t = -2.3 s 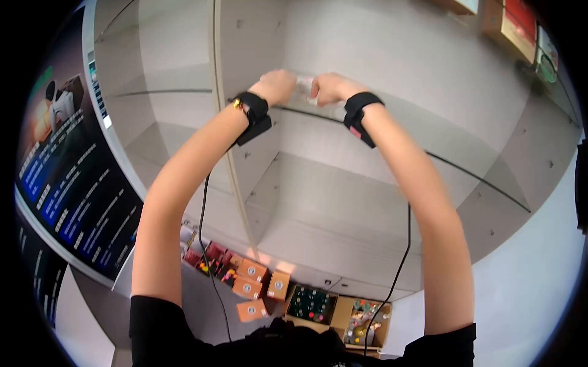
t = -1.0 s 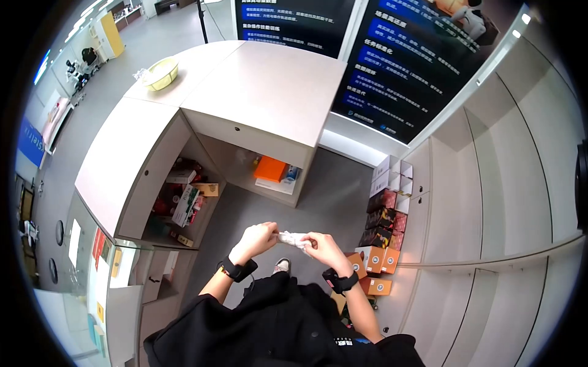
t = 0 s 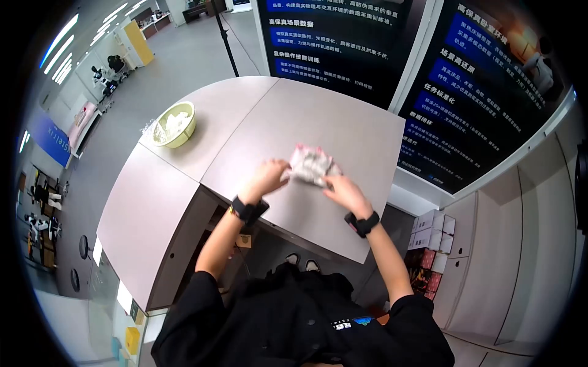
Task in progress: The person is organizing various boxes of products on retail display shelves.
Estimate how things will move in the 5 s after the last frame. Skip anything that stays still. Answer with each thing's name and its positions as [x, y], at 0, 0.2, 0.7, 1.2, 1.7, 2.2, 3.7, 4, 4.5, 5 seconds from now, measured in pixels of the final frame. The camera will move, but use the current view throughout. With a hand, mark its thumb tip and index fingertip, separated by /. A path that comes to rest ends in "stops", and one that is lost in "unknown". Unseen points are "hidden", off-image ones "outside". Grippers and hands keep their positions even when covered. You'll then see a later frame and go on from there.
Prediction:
left hand: [287, 176]/[288, 168] [288, 206]/[291, 200] [318, 232]/[323, 231] [348, 301]/[350, 301] [397, 347]/[399, 346] [446, 298]/[445, 298] [454, 230]/[452, 230] [448, 218]/[446, 217] [446, 215]/[445, 212] [448, 214]/[445, 214]
right hand: [325, 190]/[324, 178] [337, 212]/[338, 202] [353, 241]/[355, 237] [360, 325]/[363, 321] [380, 365]/[382, 363] [426, 319]/[427, 315] [451, 244]/[447, 244] [441, 232]/[439, 232] [444, 234]/[442, 234] [445, 243]/[443, 241]

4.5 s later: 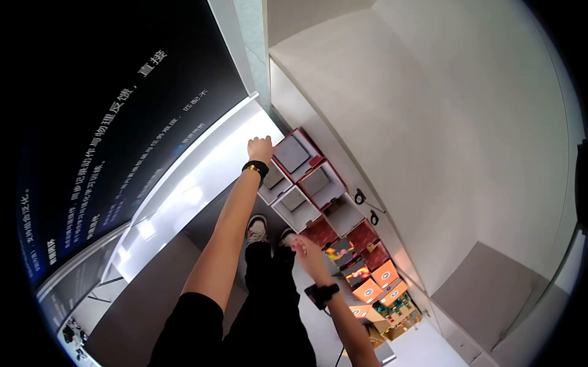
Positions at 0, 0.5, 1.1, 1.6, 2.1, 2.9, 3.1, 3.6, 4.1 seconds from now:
red and gold liquor box: [296, 154] [301, 150] [262, 224] outside outside hidden hidden hidden hidden
left hand: [276, 146]/[269, 141] [275, 142]/[272, 147] [193, 238]/[191, 240] outside unknown
right hand: [296, 235]/[294, 228] [312, 254]/[307, 250] [332, 312]/[335, 298] outside unknown

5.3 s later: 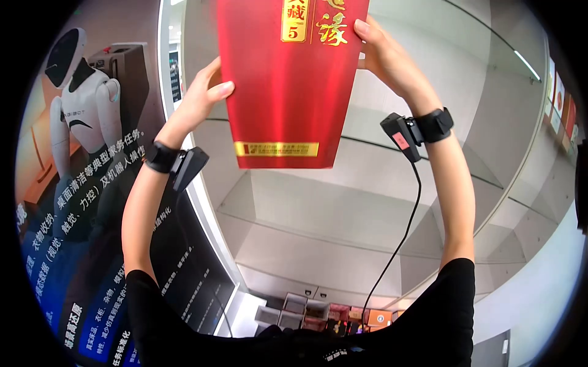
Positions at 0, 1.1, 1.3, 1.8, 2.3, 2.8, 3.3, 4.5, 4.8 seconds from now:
red and gold liquor box: [288, 69] [295, 61] [290, 61] [267, 60] [253, 58] [256, 58] [257, 58] hidden hidden
left hand: [233, 80]/[240, 52] [270, 74]/[264, 50] [261, 77]/[266, 31] [249, 79]/[254, 43] [253, 82]/[244, 50] [252, 80]/[248, 71] [247, 79]/[245, 59] [227, 279]/[229, 280] [277, 272]/[276, 270]
right hand: [350, 20]/[340, 0] [307, 77]/[317, 54] [300, 76]/[308, 60] [272, 73]/[283, 62] [254, 76]/[270, 66] [255, 79]/[268, 76] [257, 78]/[271, 68] [357, 282]/[358, 281] [340, 276]/[341, 274]

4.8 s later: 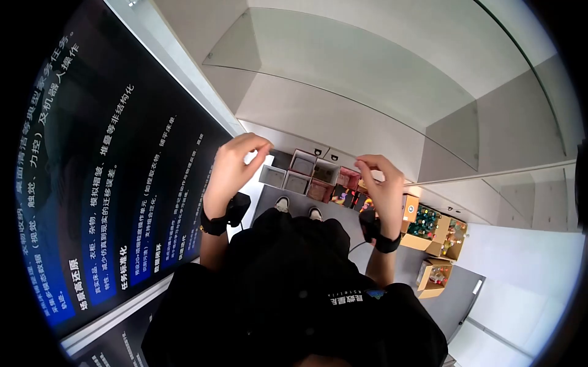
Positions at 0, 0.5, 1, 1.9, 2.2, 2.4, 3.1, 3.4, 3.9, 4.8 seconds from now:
red and gold liquor box with oval sticker: [302, 163] [302, 163] [302, 163] [301, 163] [301, 162] [300, 159] [293, 155] [294, 155] [299, 163] [257, 143]
left hand: [266, 146]/[266, 144] [248, 185]/[248, 185] [263, 193]/[264, 192] [261, 200]/[263, 198] [261, 200]/[262, 198] [258, 197]/[259, 196] [268, 189]/[251, 151] [280, 186]/[271, 135] [284, 190]/[274, 136] [235, 196]/[230, 142]
right hand: [361, 161]/[362, 157] [324, 170]/[322, 170] [297, 164]/[300, 165] [295, 170]/[298, 171] [297, 172]/[297, 169] [296, 170]/[294, 167] [302, 175]/[296, 168] [310, 180]/[299, 173] [322, 171]/[314, 154] [297, 198]/[306, 123]

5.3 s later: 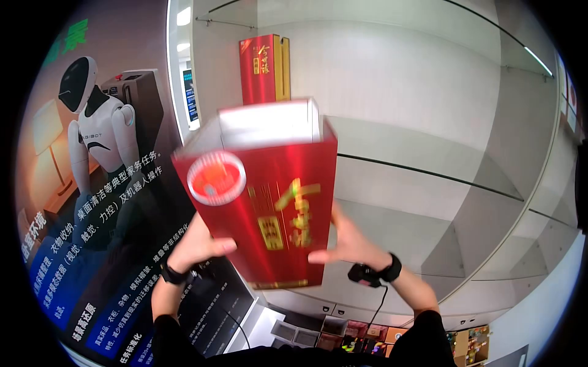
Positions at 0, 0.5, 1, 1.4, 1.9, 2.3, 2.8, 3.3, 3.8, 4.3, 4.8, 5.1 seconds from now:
red and gold liquor box with oval sticker: [266, 197] [283, 65] [307, 82] [309, 78] [307, 78] [306, 76] [297, 76] [301, 77] [298, 75] [299, 82] stops
left hand: [237, 242]/[233, 192] [245, 46]/[257, 52] [287, 87]/[285, 77] [288, 127]/[290, 81] [287, 121]/[293, 79] [289, 115]/[291, 77] [289, 112]/[285, 78] [288, 112]/[282, 84] [283, 100]/[279, 84] [271, 173]/[282, 144] [255, 285]/[257, 272] [253, 305]/[254, 299]
right hand: [309, 258]/[318, 178] [312, 86]/[339, 36] [324, 86]/[345, 64] [319, 96]/[333, 72] [318, 97]/[334, 74] [314, 93]/[330, 74] [305, 93]/[323, 79] [304, 93]/[321, 86] [305, 101]/[313, 92] [325, 108]/[324, 104] [386, 266]/[384, 254] [388, 307]/[388, 302]

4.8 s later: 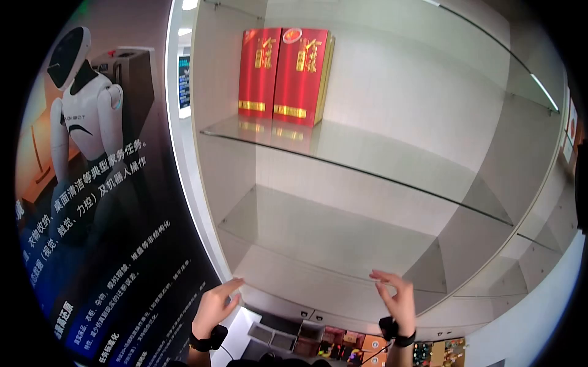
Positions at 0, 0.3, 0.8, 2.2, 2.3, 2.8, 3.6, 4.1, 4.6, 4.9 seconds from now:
tan and red box with QR label: hidden [309, 330] [309, 330] [309, 330] [309, 330] [307, 329] [302, 328] [300, 336] [296, 338] [300, 334]
white open-top box: hidden [282, 340] [282, 340] [282, 340] [282, 340] [282, 340] [282, 340] [269, 352] [256, 351] [256, 351]
left hand: [239, 294]/[241, 280] [235, 312]/[236, 306] [268, 310]/[272, 304] [279, 348]/[278, 346] [278, 346]/[278, 344] [273, 358]/[271, 356] [271, 362]/[272, 358] [261, 351]/[262, 347] [268, 364]/[264, 355] [280, 353]/[272, 326]
right hand: [378, 282]/[376, 270] [372, 320]/[372, 315] [363, 320]/[363, 312] [326, 347]/[328, 348] [320, 342]/[321, 344] [296, 330]/[304, 333] [297, 331]/[300, 335] [297, 330]/[301, 335] [299, 341]/[302, 346] [306, 337]/[314, 342]

